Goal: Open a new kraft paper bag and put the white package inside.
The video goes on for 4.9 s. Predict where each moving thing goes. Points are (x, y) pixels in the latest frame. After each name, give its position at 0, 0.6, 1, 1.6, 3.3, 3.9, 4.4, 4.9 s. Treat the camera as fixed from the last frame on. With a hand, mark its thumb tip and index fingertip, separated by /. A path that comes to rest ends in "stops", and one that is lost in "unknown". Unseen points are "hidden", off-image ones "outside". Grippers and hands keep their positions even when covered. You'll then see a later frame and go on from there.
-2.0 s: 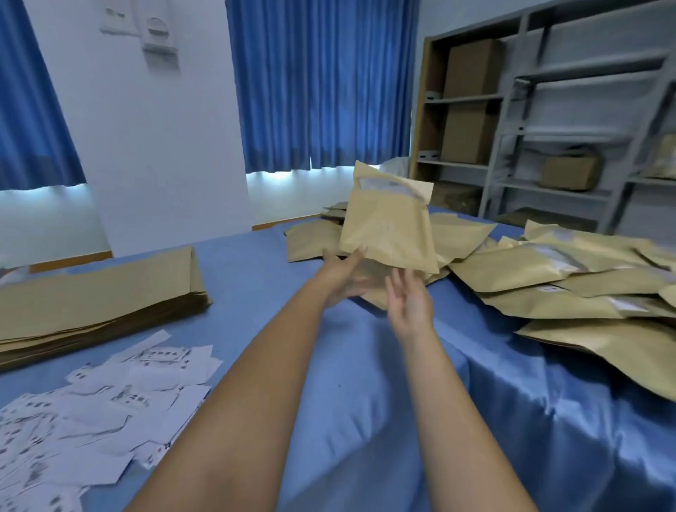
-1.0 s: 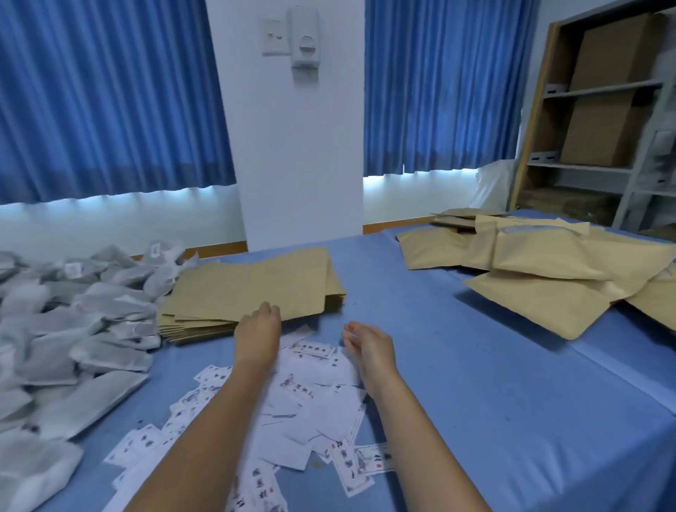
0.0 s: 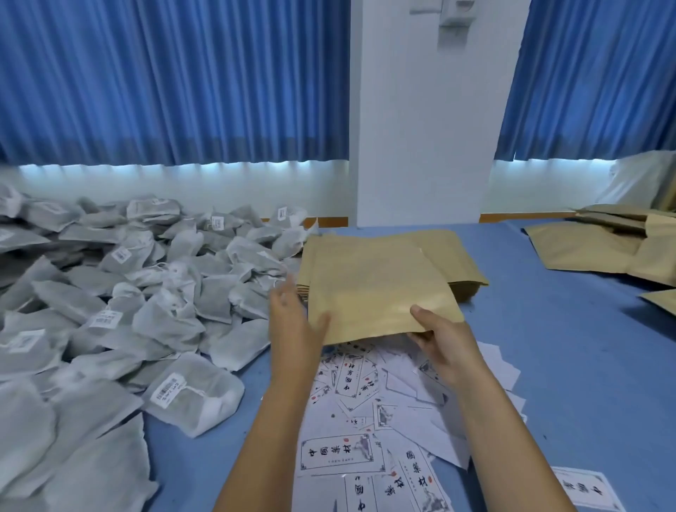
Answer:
plain kraft paper bag: (378, 287) (367, 282) (355, 284) (352, 274) (389, 278) (387, 270) (385, 263) (399, 272)
white sachet packet: (241, 344) (241, 344) (241, 344) (241, 344) (282, 333) (409, 328) (396, 305) (384, 286)
bunch of white sachets: hidden hidden hidden hidden (258, 303) (258, 303) (258, 303) (270, 293)
left hand: (330, 309)/(300, 274) (375, 340)/(379, 322) (362, 323)/(367, 320) (340, 313)/(339, 321) (290, 344)/(282, 314) (383, 334)/(401, 303) (393, 301)/(387, 291) (282, 316)/(282, 282)
right hand: (409, 310)/(411, 301) (403, 315)/(402, 309) (378, 331)/(365, 328) (383, 346)/(370, 348) (411, 327)/(408, 318) unknown

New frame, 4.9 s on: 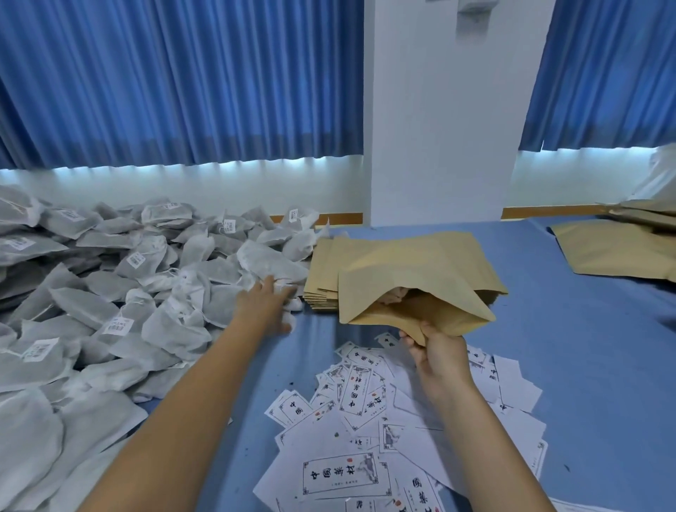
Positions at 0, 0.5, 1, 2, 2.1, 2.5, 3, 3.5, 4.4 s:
plain kraft paper bag: (409, 283) (409, 283) (409, 285) (406, 283) (407, 284) (405, 282) (400, 279) (373, 270) (379, 282)
bunch of white sachets: (277, 301) (269, 306) (276, 321) (296, 296) (281, 300) (233, 265) (405, 362) (389, 325) (394, 299)
left hand: (289, 325)/(290, 289) (302, 316)/(292, 292) (304, 340)/(289, 310) (294, 281)/(292, 283) (285, 290)/(271, 283) (250, 271)/(222, 263) (394, 372)/(396, 344) (387, 294)/(379, 284) (330, 375)/(335, 373)
right hand: (419, 321)/(417, 307) (417, 319)/(415, 307) (418, 324)/(417, 313) (415, 323)/(415, 312) (414, 324)/(415, 313) (413, 322)/(412, 315) (409, 330)/(401, 320) (382, 345)/(376, 326) (405, 329)/(403, 323)

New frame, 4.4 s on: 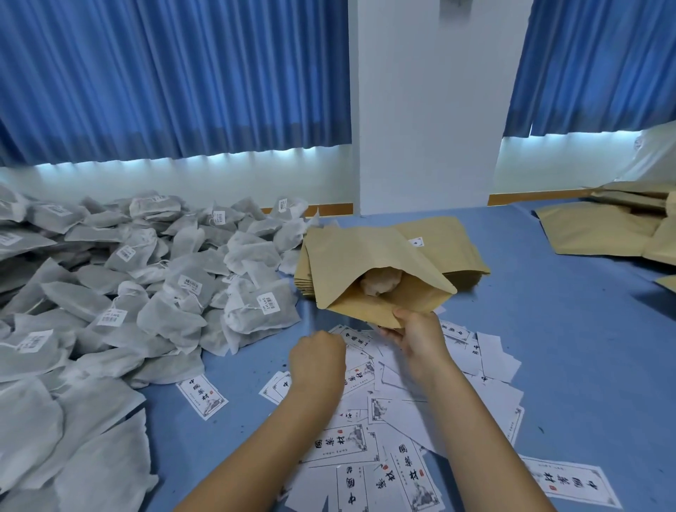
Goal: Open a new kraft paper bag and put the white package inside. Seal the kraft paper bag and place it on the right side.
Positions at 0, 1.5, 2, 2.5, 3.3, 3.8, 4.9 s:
plain kraft paper bag: (367, 266) (364, 277) (355, 280) (356, 280) (355, 279) (357, 282) (376, 278)
left hand: (322, 356)/(326, 354) (402, 341)/(406, 340) (341, 305)/(337, 297) (342, 307)/(345, 308) (341, 306)/(348, 309) (345, 307)/(352, 310) (353, 311)/(360, 315)
right hand: (392, 310)/(390, 304) (405, 290)/(388, 299) (407, 297)/(405, 298) (419, 302)/(421, 312) (386, 307)/(390, 304) (380, 311)/(385, 304) (358, 320)/(361, 322)

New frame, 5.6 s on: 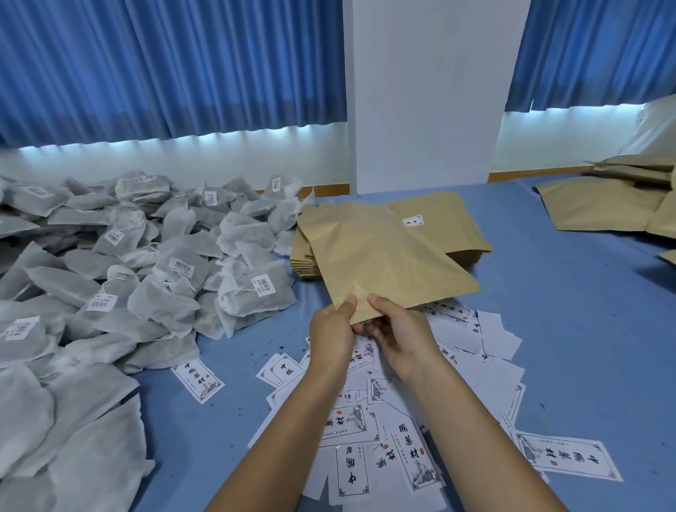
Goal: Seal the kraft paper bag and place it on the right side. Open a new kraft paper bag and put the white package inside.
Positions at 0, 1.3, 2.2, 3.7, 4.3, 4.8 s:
plain kraft paper bag: (378, 259) (376, 260) (368, 257) (551, 191) stops
kraft paper bag with white label: (438, 222) (438, 222) (438, 222) (412, 221) (454, 230) (361, 240)
left hand: (352, 296)/(363, 311) (352, 292)/(365, 305) (328, 303)/(334, 309) (484, 267)/(463, 228) (404, 293)/(429, 268) (374, 301)/(369, 274)
right hand: (365, 303)/(363, 302) (398, 287)/(406, 284) (438, 287)/(438, 288) (575, 329)/(557, 324) (479, 257)/(454, 269) (368, 273)/(348, 275)

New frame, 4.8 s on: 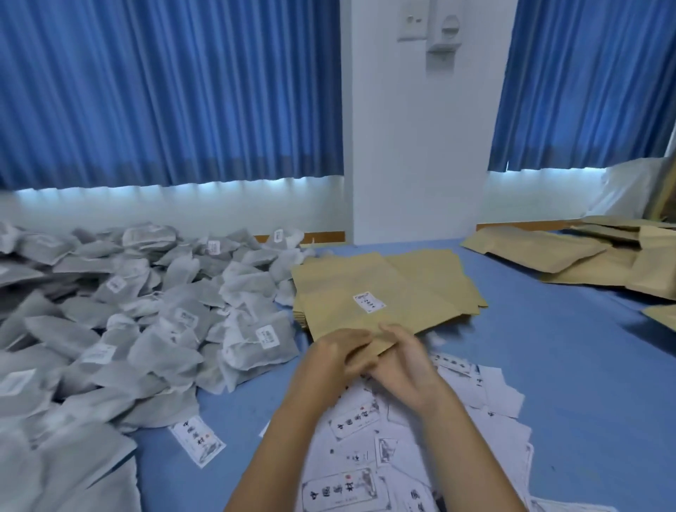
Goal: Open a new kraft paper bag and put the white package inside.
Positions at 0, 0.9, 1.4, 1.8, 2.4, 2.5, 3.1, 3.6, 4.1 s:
kraft paper bag with white label: (372, 299) (362, 296) (357, 293) (338, 290) (338, 292) (364, 289) (384, 291) (373, 290) (360, 289)
white sachet packet: (259, 341) (259, 341) (259, 341) (259, 341) (259, 341) (259, 341) (275, 330) (329, 329) (386, 328)
left hand: (380, 356)/(374, 328) (358, 356)/(372, 346) (358, 350)/(357, 343) (331, 338)/(327, 341) (297, 322)/(323, 277) (322, 305)/(327, 270) (290, 336)/(270, 322) unknown
right hand: (373, 327)/(353, 329) (362, 355)/(349, 348) (365, 361)/(342, 345) (355, 366)/(333, 347) (398, 356)/(380, 310) (401, 351)/(385, 327) (408, 330)/(405, 318) unknown

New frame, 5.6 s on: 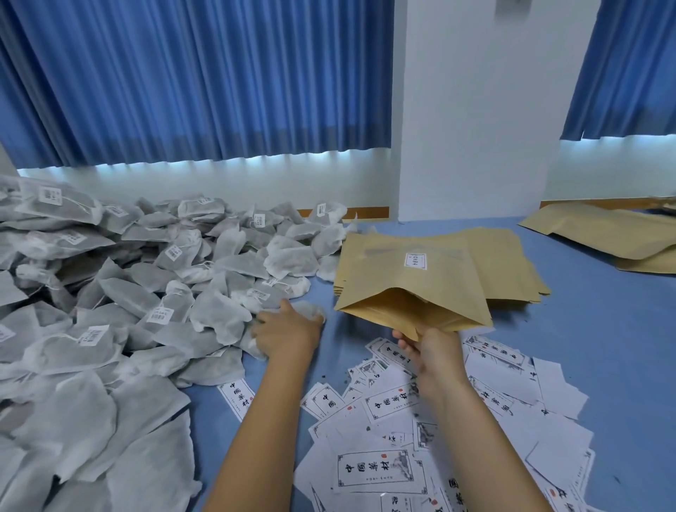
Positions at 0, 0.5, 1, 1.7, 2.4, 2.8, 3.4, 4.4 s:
kraft paper bag with white label: (413, 278) (414, 279) (423, 275) (427, 261) (441, 266) (443, 269) (446, 272) (402, 278)
handful of white sachets: (290, 320) (312, 333) (351, 329) (444, 300) (462, 313) (475, 320) (437, 305) (406, 294)
left hand: (318, 314)/(280, 303) (331, 343)/(291, 322) (350, 334)/(343, 326) (440, 305)/(424, 284) (461, 334)/(450, 285) (507, 350)/(472, 277) (433, 307)/(423, 289) (368, 311)/(374, 329)
right hand: (416, 340)/(399, 321) (417, 337)/(405, 321) (431, 317)/(419, 313) (429, 329)/(432, 314) (445, 318)/(445, 316) unknown

